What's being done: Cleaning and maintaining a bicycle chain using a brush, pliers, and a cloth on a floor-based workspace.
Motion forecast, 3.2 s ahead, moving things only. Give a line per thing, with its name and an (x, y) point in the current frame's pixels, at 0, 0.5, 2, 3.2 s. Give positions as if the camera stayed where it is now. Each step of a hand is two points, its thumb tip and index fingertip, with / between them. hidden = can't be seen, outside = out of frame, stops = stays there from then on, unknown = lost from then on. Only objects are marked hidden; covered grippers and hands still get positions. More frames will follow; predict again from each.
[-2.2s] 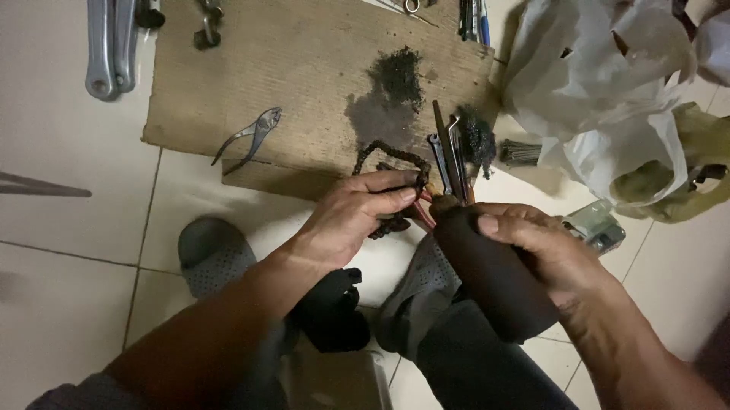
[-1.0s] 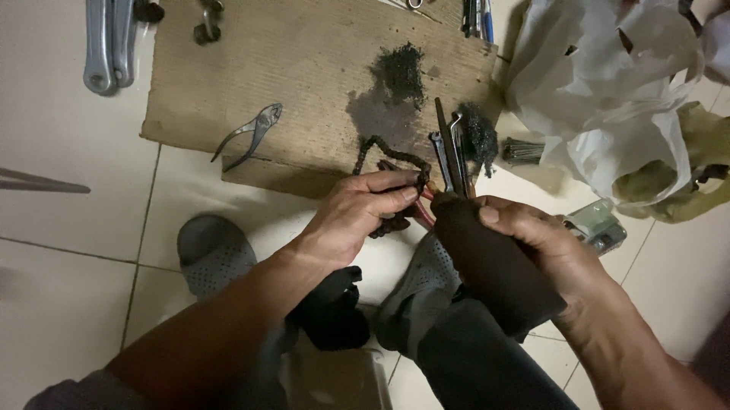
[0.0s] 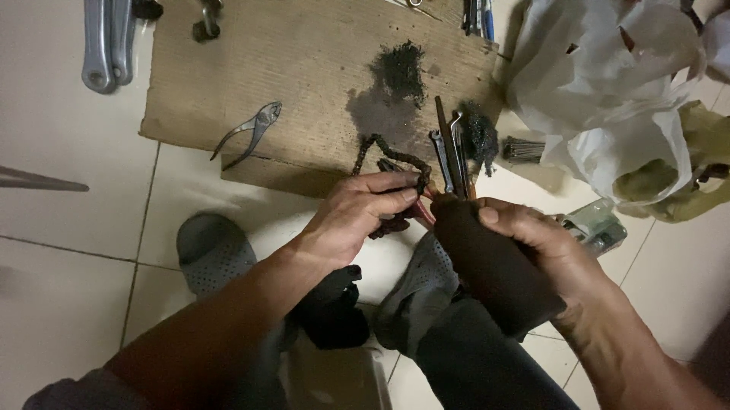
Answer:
dark oil bottle: (495, 265) (490, 269) (471, 267) (467, 268)
right hand: (485, 217)/(457, 218) (492, 226)/(457, 211) (470, 226)/(453, 204) (471, 232)/(445, 210)

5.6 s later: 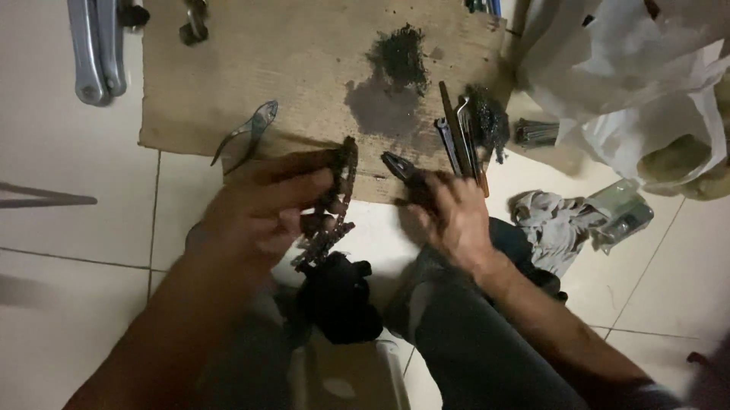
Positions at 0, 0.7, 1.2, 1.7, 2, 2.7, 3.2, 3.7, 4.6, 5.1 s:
dirty bicycle chain: (340, 194) (325, 179) (355, 167) (372, 163) (373, 165) (367, 177) (349, 177) (338, 178) (344, 181) (336, 178)
red-handled pliers: (420, 188) (430, 175) (447, 212) (435, 214) (436, 213) (427, 214) (416, 221) (398, 227) (389, 218) (387, 220)
left hand: (328, 180)/(338, 158) (339, 169)/(356, 145) (374, 167)/(383, 143) (385, 174)/(395, 159) (383, 175)/(390, 172) (376, 184)/(373, 199) (361, 185)/(363, 193) (382, 185)/(351, 207) (341, 176)/(343, 185) (356, 182)/(348, 189)
right hand: (413, 208)/(428, 172) (443, 213)/(440, 171) (433, 250)/(446, 244) (444, 267)/(425, 236) (448, 263)/(424, 232) (438, 262)/(442, 256) (420, 269)/(421, 266) (402, 271)/(403, 267) (385, 256)/(391, 256) (385, 259)/(381, 262)

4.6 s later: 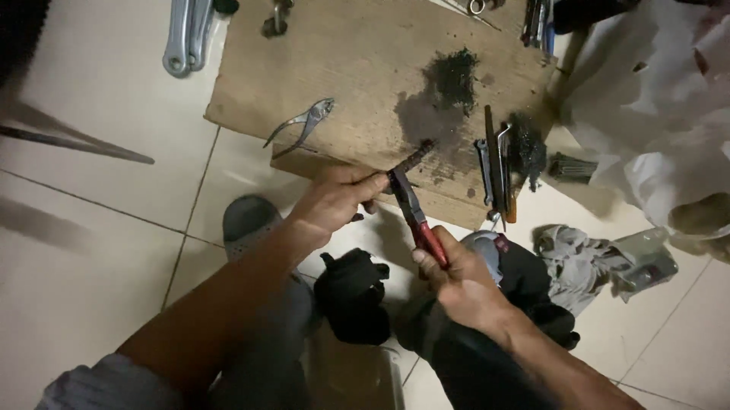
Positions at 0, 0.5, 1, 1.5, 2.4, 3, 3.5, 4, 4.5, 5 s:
dirty bicycle chain: (386, 180) (384, 173) (380, 177) (379, 175) (380, 163) (375, 169) (378, 170) (371, 183) (376, 167) (372, 177)
red-handled pliers: (420, 223) (421, 222) (412, 226) (413, 222) (417, 210) (411, 219) (406, 213) (414, 216) (406, 214) (408, 210)
left hand: (385, 174)/(383, 185) (404, 177)/(392, 186) (399, 172)/(367, 201) (385, 169)/(383, 186) (395, 156)/(375, 185) (406, 169)/(378, 188) (390, 168)/(365, 202) (382, 164)/(380, 177) (391, 164)/(360, 199) (388, 156)/(384, 172)
right hand: (413, 256)/(418, 258) (416, 256)/(411, 260) (414, 255)/(417, 246) (410, 256)/(409, 260) (412, 245)/(421, 242) (406, 250)/(405, 253) (412, 250)/(418, 241) (408, 244)/(404, 244) (405, 248)/(412, 244) (406, 245)/(407, 250)

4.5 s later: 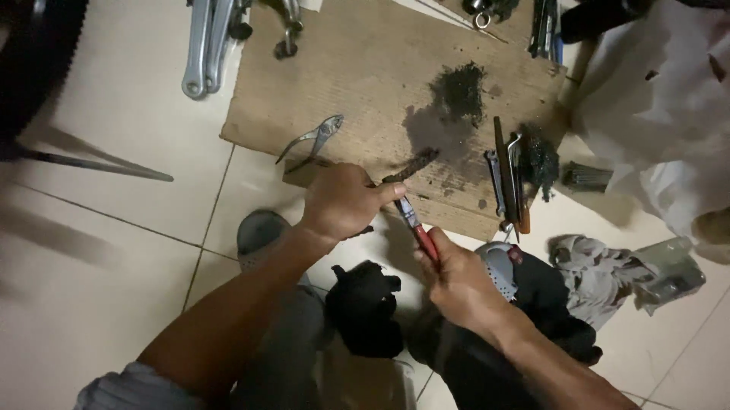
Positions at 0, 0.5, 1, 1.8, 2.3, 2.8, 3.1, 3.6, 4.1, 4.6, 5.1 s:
dirty bicycle chain: (386, 181) (381, 191) (382, 188) (380, 200) (374, 197) (376, 192) (375, 204) (381, 189) (377, 199) (377, 194) (378, 182)
left hand: (400, 178)/(370, 212) (396, 171)/(393, 186) (397, 175)/(372, 207) (390, 176)/(384, 198) (387, 165)/(381, 200) (390, 166)/(378, 198) (384, 183)/(372, 206) (381, 175)/(375, 194) (382, 181)/(379, 195) (374, 174)/(369, 193) (380, 159)/(372, 183)
right hand: (416, 260)/(422, 256) (416, 258)/(417, 263) (411, 266)/(415, 265) (421, 259)/(412, 255) (414, 257)/(409, 260) (411, 255)/(409, 258) (413, 259)/(407, 256) (419, 256)/(424, 255) (419, 252)/(418, 257) (414, 261)/(422, 260) (416, 249)/(419, 251)

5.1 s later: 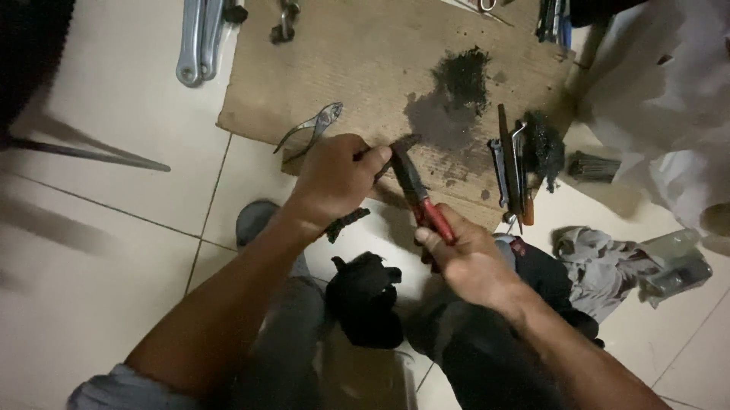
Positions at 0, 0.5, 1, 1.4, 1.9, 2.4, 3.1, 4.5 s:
dirty bicycle chain: (376, 169) (375, 168) (358, 178) (362, 176) (366, 169) (366, 170) (360, 179) (377, 157)
left hand: (378, 145)/(370, 169) (377, 147)/(367, 171) (376, 141)/(375, 160) (377, 143)/(382, 155) (383, 143)/(382, 162) (386, 146)/(374, 167) (377, 145)/(378, 153) (380, 145)/(382, 157)
right hand: (415, 237)/(418, 240) (414, 239)/(418, 238) (431, 231)/(416, 224) (417, 231)/(413, 228) (420, 236)/(413, 237) (424, 238)/(415, 240) (423, 236)/(411, 224) (419, 237)/(412, 236)

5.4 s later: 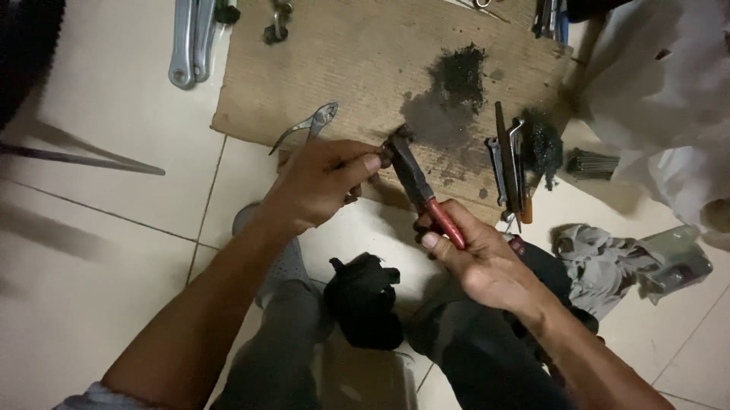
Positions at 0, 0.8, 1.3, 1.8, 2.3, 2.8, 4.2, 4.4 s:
red-handled pliers: (425, 199) (429, 204) (424, 209) (417, 205) (417, 212) (424, 199) (407, 223) (407, 223)
left hand: (370, 155)/(378, 161) (374, 157)/(382, 167) (383, 142)/(393, 151) (380, 153)/(362, 175) (380, 158)/(371, 184) (387, 147)/(371, 166) (375, 111)/(389, 129) (391, 118)/(410, 140)
right hand: (424, 237)/(422, 227) (420, 236)/(418, 231) (419, 242)/(411, 244) (421, 245)/(428, 238) (419, 246)/(415, 244) (422, 234)/(419, 235) (389, 290)/(382, 262) (381, 293)/(362, 276)

